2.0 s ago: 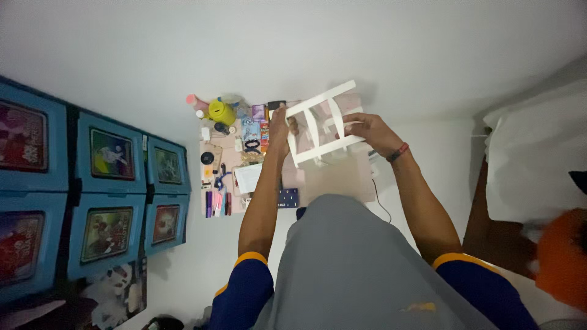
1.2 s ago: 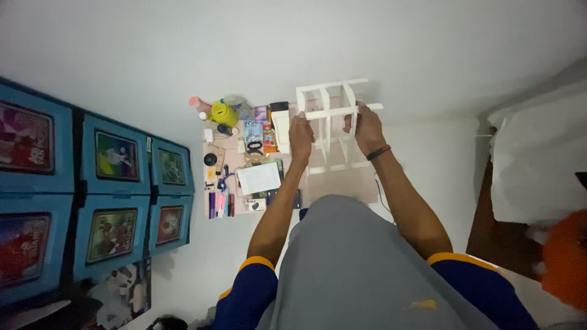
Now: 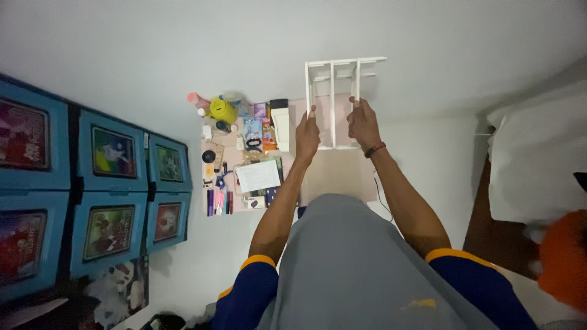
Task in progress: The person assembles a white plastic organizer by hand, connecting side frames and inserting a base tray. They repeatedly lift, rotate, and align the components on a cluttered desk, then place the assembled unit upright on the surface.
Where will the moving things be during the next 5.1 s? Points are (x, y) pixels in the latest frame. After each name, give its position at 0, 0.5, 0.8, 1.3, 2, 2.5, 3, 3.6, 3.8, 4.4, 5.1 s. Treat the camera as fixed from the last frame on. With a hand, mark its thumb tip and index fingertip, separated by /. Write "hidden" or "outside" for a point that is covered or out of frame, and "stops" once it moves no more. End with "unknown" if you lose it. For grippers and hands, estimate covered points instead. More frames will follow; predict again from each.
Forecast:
white plastic organizer frame: (334, 104) (329, 110) (332, 120) (336, 125) (329, 122) (338, 119) (336, 111) (336, 107) (335, 103) (334, 93) (333, 94)
left hand: (313, 114)/(316, 107) (300, 107)/(306, 109) (298, 104)/(310, 108) (312, 108)/(319, 123) (293, 101)/(308, 108) (297, 103)/(318, 112) (305, 109)/(316, 127) (306, 119)/(315, 119) (307, 118)/(315, 119) (316, 118)/(318, 120) (298, 118)/(312, 116)
right hand: (353, 104)/(349, 100) (382, 98)/(355, 108) (362, 107)/(350, 120) (366, 101)/(359, 118) (355, 113)/(350, 119) (366, 100)/(356, 120) (357, 100)/(360, 124) (341, 112)/(345, 125) (349, 110)/(341, 114) (360, 109)/(353, 106) (374, 116)/(369, 101)

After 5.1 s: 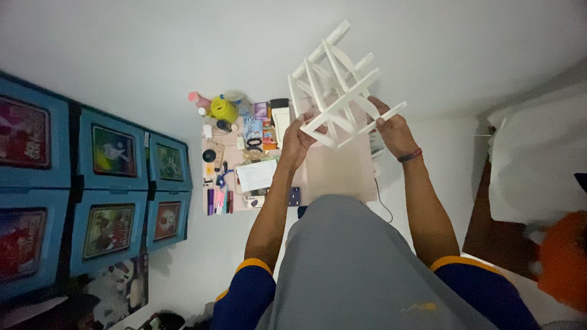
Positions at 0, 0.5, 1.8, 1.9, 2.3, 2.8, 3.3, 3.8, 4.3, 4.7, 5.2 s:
white plastic organizer frame: (335, 93) (335, 88) (336, 101) (335, 101) (328, 100) (340, 104) (343, 105) (345, 109) (351, 110) (354, 108) (359, 110)
left hand: (299, 117)/(314, 115) (317, 138)/(322, 130) (310, 133)/(315, 126) (312, 133)/(317, 126) (312, 137)/(311, 128) (292, 129)/(295, 119) (288, 127)/(297, 125) (291, 131)/(298, 128) (287, 134)/(289, 130) (289, 140)/(285, 137) (296, 133)/(291, 128)
right hand: (376, 116)/(371, 101) (387, 105)/(385, 95) (393, 100)/(387, 92) (391, 96)/(383, 93) (377, 109)/(366, 106) (387, 108)/(381, 111) (391, 105)/(383, 107) (392, 107)/(382, 105) (394, 107)/(389, 107) (394, 107)/(390, 110) (397, 111)/(392, 108)

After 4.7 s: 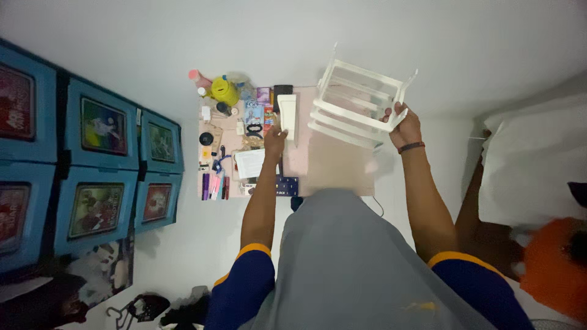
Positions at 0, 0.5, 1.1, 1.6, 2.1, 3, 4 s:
white plastic organizer frame: (358, 101) (362, 104) (369, 104) (394, 103) (385, 101) (383, 101) (372, 101)
white divided plastic tray: (287, 116) (291, 112) (304, 110) (317, 80) (313, 66) (314, 74) (299, 99)
left hand: (288, 129)/(283, 126) (296, 122)/(290, 117) (309, 127)/(302, 121) (326, 122)/(323, 110) (309, 130)/(315, 114) (303, 138)/(315, 122) (286, 118)/(285, 110)
right hand: (398, 103)/(394, 105) (401, 107)/(395, 103) (402, 103)/(399, 100) (424, 105)/(423, 99) (413, 103)/(414, 97) (386, 105)/(395, 88) (379, 106)/(381, 93)

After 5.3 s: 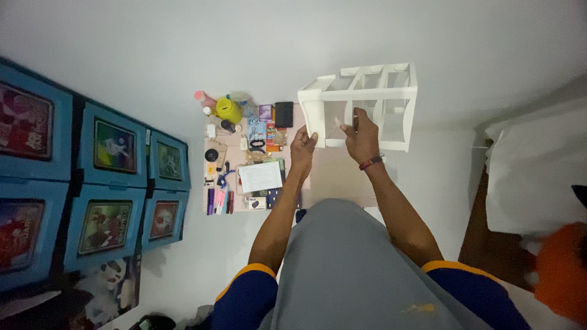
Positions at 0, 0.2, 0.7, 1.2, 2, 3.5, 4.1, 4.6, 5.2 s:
white plastic organizer frame: (373, 105) (375, 104) (375, 105) (374, 111) (373, 116) (372, 119) (378, 119) (342, 150) (345, 155)
white divided plastic tray: (315, 110) (314, 110) (315, 111) (315, 114) (317, 116) (319, 118) (327, 111) (346, 109) (359, 112)
left hand: (316, 134)/(313, 125) (316, 136)/(313, 126) (317, 138)/(314, 128) (319, 137)/(316, 124) (319, 136)/(316, 123) (326, 140)/(314, 116) (293, 123)/(295, 119) (287, 129)/(292, 129) (303, 131)/(305, 130)
right hand: (343, 126)/(353, 111) (344, 125)/(355, 110) (345, 125)/(356, 109) (344, 126)/(355, 109) (343, 126)/(354, 120) (344, 126)/(360, 101) (370, 115)/(377, 102) (389, 115)/(379, 109) (394, 123)/(383, 116)

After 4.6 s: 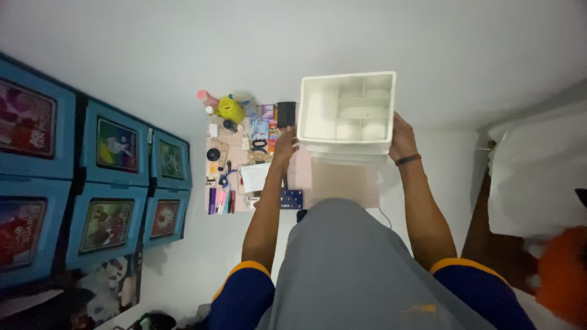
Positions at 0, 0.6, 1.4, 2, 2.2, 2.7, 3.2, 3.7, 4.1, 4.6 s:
white plastic organizer frame: (344, 148) (347, 154) (311, 122) stops
white divided plastic tray: (348, 108) (361, 111) (359, 115) (364, 117) (362, 120) (367, 126) (367, 125) (364, 118) (367, 121) (364, 123)
left hand: (289, 128)/(294, 128) (305, 129)/(307, 128) (299, 129)/(299, 126) (309, 126)/(302, 116) (311, 123)/(302, 111) (331, 125)/(299, 116) (335, 124)/(298, 112) (331, 118)/(292, 108) (335, 118)/(300, 105) (333, 122)/(300, 111)
right hand: (392, 114)/(382, 109) (396, 122)/(385, 115) (402, 110)/(399, 107) (357, 115)/(362, 122) (363, 113)/(369, 126) (376, 105)/(366, 116) (375, 104)/(363, 111) (370, 104)/(361, 99) (374, 106)/(363, 101) (371, 107)/(365, 109)

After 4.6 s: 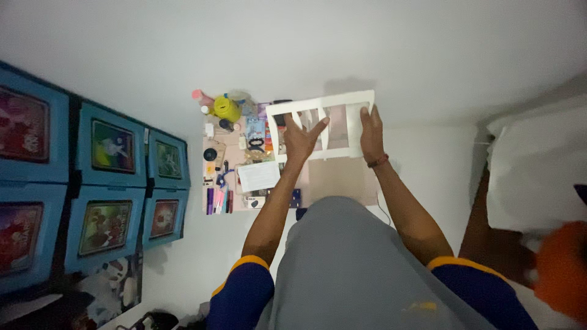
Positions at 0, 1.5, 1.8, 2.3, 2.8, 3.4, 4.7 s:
white plastic organizer frame: (308, 127) (317, 111) (316, 113) (320, 105) (320, 112) (322, 127) (320, 120)
white divided plastic tray: (360, 123) (366, 119) (364, 119) (373, 107) (370, 111) (372, 124) (367, 113)
left hand: (328, 123)/(296, 112) (326, 145)/(313, 137) (324, 149)/(309, 144) (286, 145)/(292, 149) (292, 115)/(286, 106) (291, 121)/(293, 124) (288, 114)/(291, 122)
right hand: (366, 107)/(360, 109) (368, 112)/(378, 99) (369, 118)/(381, 100) (378, 112)/(390, 90) (376, 116)/(387, 92) (374, 111)/(382, 91) (380, 111)/(376, 111)

